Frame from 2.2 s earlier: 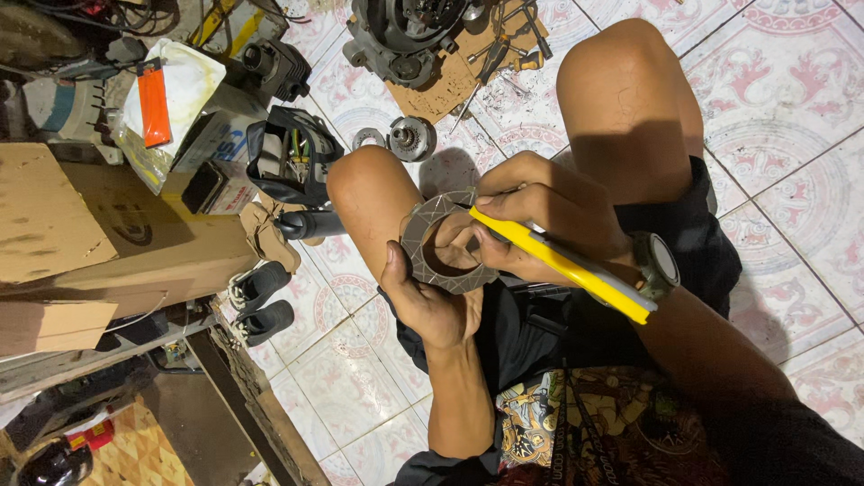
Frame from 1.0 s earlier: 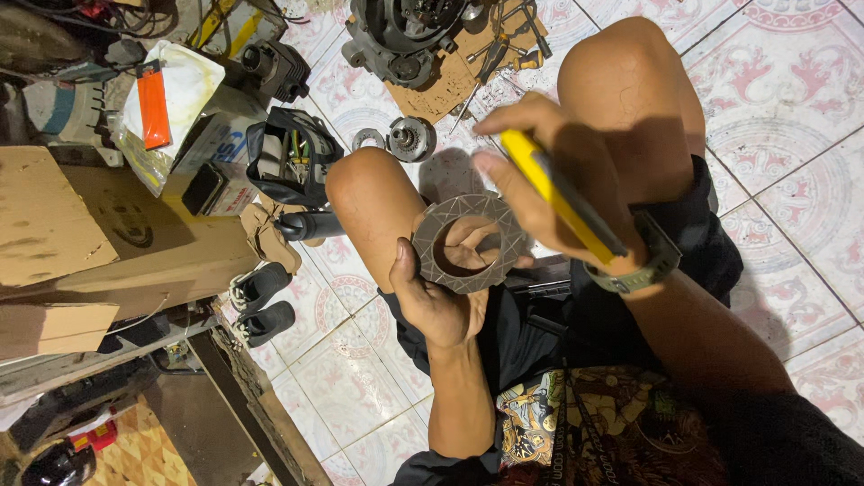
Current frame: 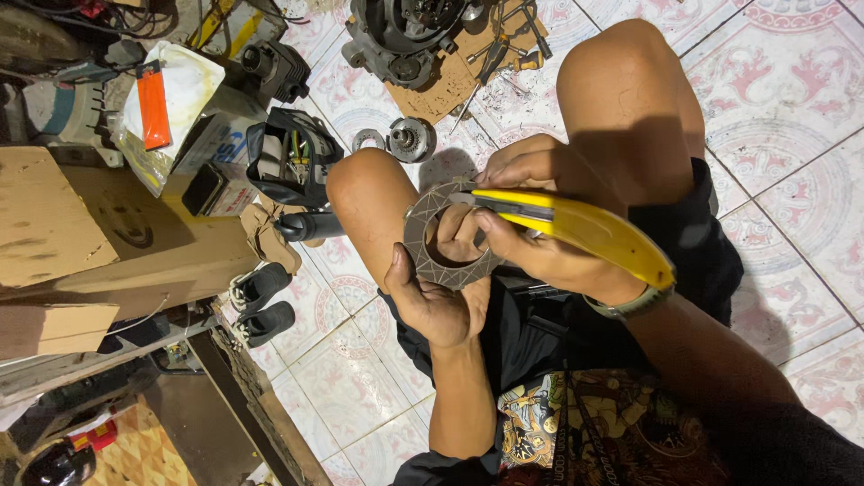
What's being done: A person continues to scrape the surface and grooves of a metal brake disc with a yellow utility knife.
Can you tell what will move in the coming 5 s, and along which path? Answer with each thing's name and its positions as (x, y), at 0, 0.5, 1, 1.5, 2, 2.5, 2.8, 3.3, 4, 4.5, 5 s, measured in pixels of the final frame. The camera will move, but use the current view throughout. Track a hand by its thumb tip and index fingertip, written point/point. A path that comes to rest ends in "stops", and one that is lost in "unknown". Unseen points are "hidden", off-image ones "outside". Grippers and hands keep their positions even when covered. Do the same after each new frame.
yellow utility knife: (574, 225) (569, 222) (564, 233) (563, 239) (560, 245) (562, 246) (574, 233) (571, 233) (566, 241) (589, 224) (572, 236)
left hand: (400, 253)/(441, 229) (399, 255)/(446, 208) (401, 255)/(450, 205) (403, 257)/(451, 201) (402, 259)/(449, 205) (403, 260)/(448, 217) (403, 259)/(447, 211) (401, 262)/(451, 202) (400, 260)/(450, 201) (391, 253)/(445, 224) (390, 251)/(438, 233)
right hand: (478, 215)/(501, 191) (488, 214)/(497, 185) (479, 223)/(498, 195) (481, 227)/(501, 197) (481, 228)/(500, 199) (484, 226)/(501, 199) (489, 217)/(508, 194) (487, 220)/(506, 193) (480, 228)/(500, 200) (506, 213)/(522, 187) (490, 227)/(489, 200)

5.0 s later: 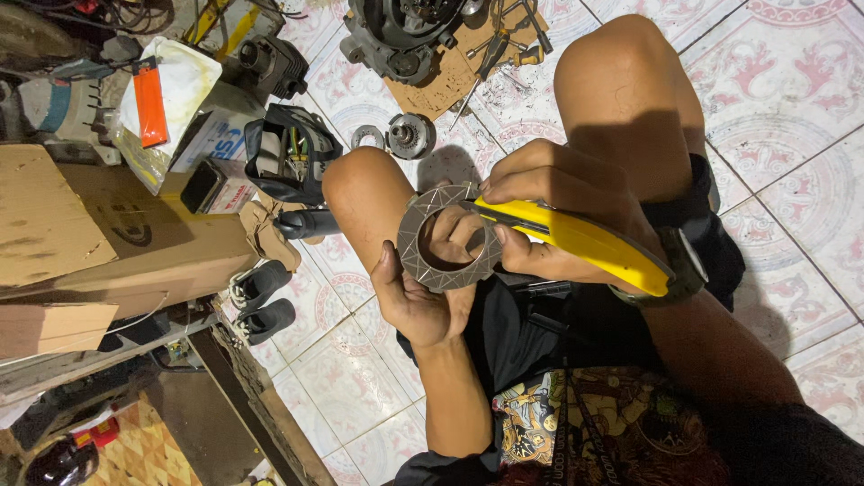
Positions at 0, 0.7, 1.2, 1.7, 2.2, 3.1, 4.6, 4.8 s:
yellow utility knife: (572, 236) (570, 246) (569, 249) (561, 256) (551, 264) (555, 262) (552, 181) (549, 184)
left hand: (388, 251)/(436, 232) (388, 255)/(442, 213) (391, 255)/(448, 221) (393, 257)/(452, 211) (394, 259)/(454, 204) (389, 258)/(447, 207) (394, 252)/(464, 242) (395, 252)/(449, 207)
right hand: (489, 227)/(488, 200) (500, 226)/(488, 206) (499, 232)/(488, 211) (491, 235)/(485, 208) (485, 236)/(479, 213) (486, 237)/(475, 214) (481, 175)/(508, 122) (489, 162)/(507, 122)

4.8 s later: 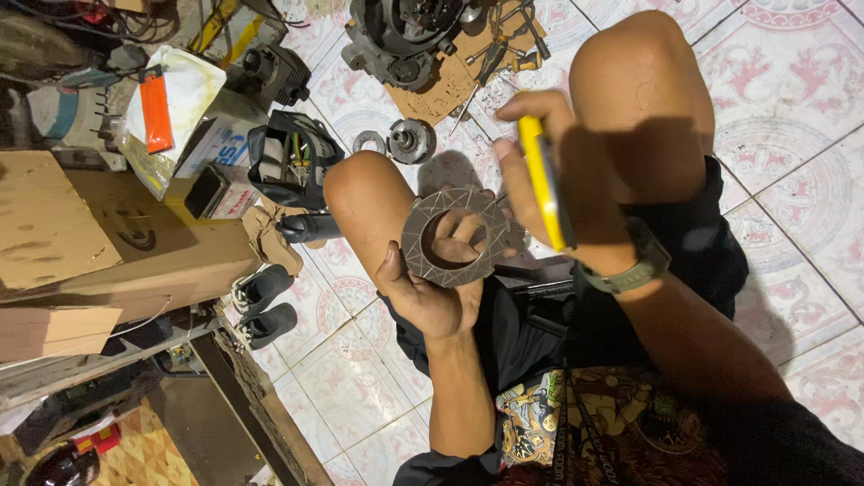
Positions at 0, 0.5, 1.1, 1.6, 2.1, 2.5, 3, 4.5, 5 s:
ring-shaped grooved brake disc: (456, 236) (453, 231) (440, 236) stops
yellow utility knife: (544, 184) (582, 186) (549, 249) (543, 254) (537, 257) (541, 259) stops
left hand: (394, 252)/(447, 208) (390, 247)/(440, 208) (376, 254)/(427, 239) (376, 257)/(425, 209) (376, 256)/(421, 210) (375, 255)/(429, 211) (378, 258)/(423, 212) (382, 259)/(431, 213) (379, 261)/(432, 214)
right hand: (485, 162)/(502, 123) (532, 161)/(509, 125) (484, 245)/(484, 211) (481, 237)/(475, 223) (480, 239)/(467, 220) (483, 238)/(471, 222) stops

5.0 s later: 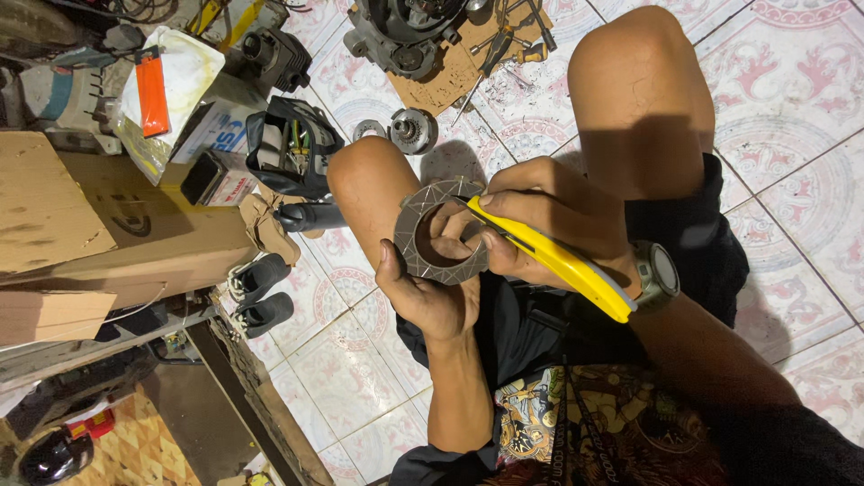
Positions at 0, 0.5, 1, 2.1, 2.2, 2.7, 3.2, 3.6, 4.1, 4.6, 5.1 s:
yellow utility knife: (553, 255) (589, 249) (527, 196) (584, 233) (583, 233) (571, 248) (574, 239) (567, 256) stops
left hand: (382, 253)/(438, 206) (379, 253)/(443, 206) (393, 251)/(463, 220) (395, 254)/(441, 180) (395, 255)/(441, 182) (396, 257)/(442, 183) (396, 254)/(447, 185) (397, 254)/(449, 189) stops
right hand: (489, 233)/(482, 219) (518, 219)/(519, 193) (467, 213)/(477, 154) (499, 223)/(509, 200) (495, 224)/(506, 199) (489, 228)/(501, 202) (484, 223)/(501, 194) (487, 228)/(495, 212) stops

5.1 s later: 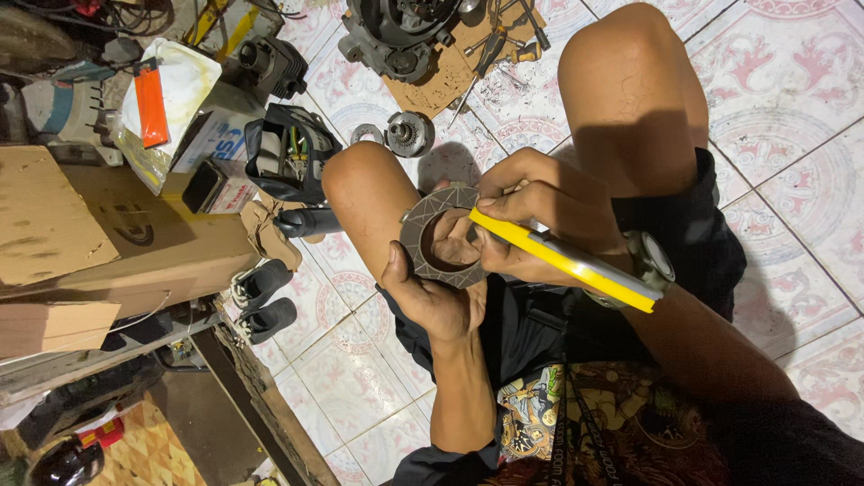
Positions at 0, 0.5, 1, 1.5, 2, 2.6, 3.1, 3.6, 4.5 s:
yellow utility knife: (563, 257) (562, 259) (561, 258) (559, 259) (587, 259) (514, 277) (523, 286) (514, 266) (602, 214)
left hand: (393, 255)/(447, 192) (392, 255)/(445, 193) (392, 256)/(445, 193) (394, 254)/(446, 191) (389, 251)/(439, 190) (389, 249)/(449, 191) (391, 254)/(449, 196) (404, 250)/(458, 207) (401, 244)/(456, 227)
right hand: (479, 226)/(488, 214) (478, 231)/(483, 211) (482, 228)/(487, 208) (479, 231)/(485, 207) (492, 231)/(503, 213) (479, 228)/(452, 208) (468, 233)/(490, 211) (479, 205)/(447, 192) (534, 177)/(522, 160)

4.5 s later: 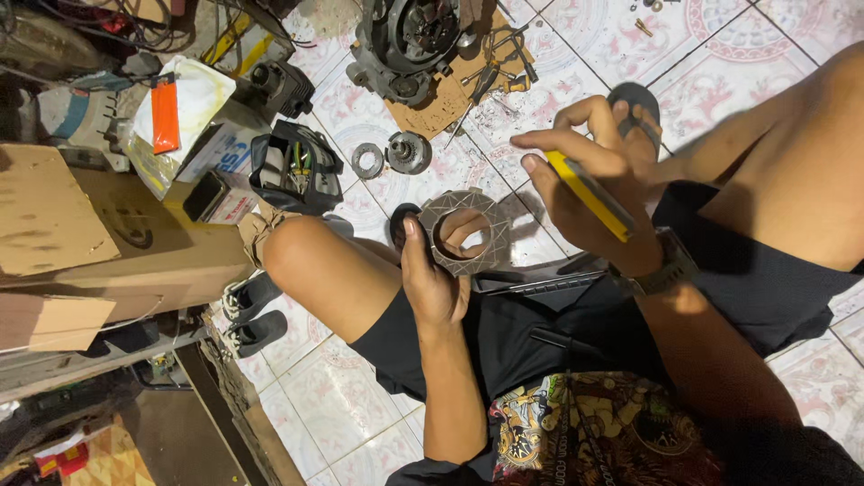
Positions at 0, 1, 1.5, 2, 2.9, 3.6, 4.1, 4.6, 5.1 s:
ring-shaped grooved brake disc: (463, 232) (449, 180) (451, 142) (454, 162) (436, 115) (438, 118) (440, 141) (438, 162) (430, 170)
yellow utility knife: (589, 194) (530, 150) (530, 81) (516, 90) (470, 137) (465, 132) (515, 86) (519, 96) (512, 100)
left hand: (409, 228)/(459, 217) (407, 196)/(417, 177) (395, 168)/(438, 139) (397, 158)/(438, 122) (390, 135)/(410, 91) (392, 137)/(417, 95) (386, 146)/(427, 104) (383, 151)/(440, 121) (382, 161)/(448, 134)
right hand: (531, 163)/(520, 149) (486, 108)/(464, 84) (473, 50)/(464, 40) (471, 76)/(482, 55) (422, 137)/(436, 111) (415, 128)/(427, 106) (464, 92)/(464, 84) (462, 105)/(464, 84) (445, 105)/(452, 91)

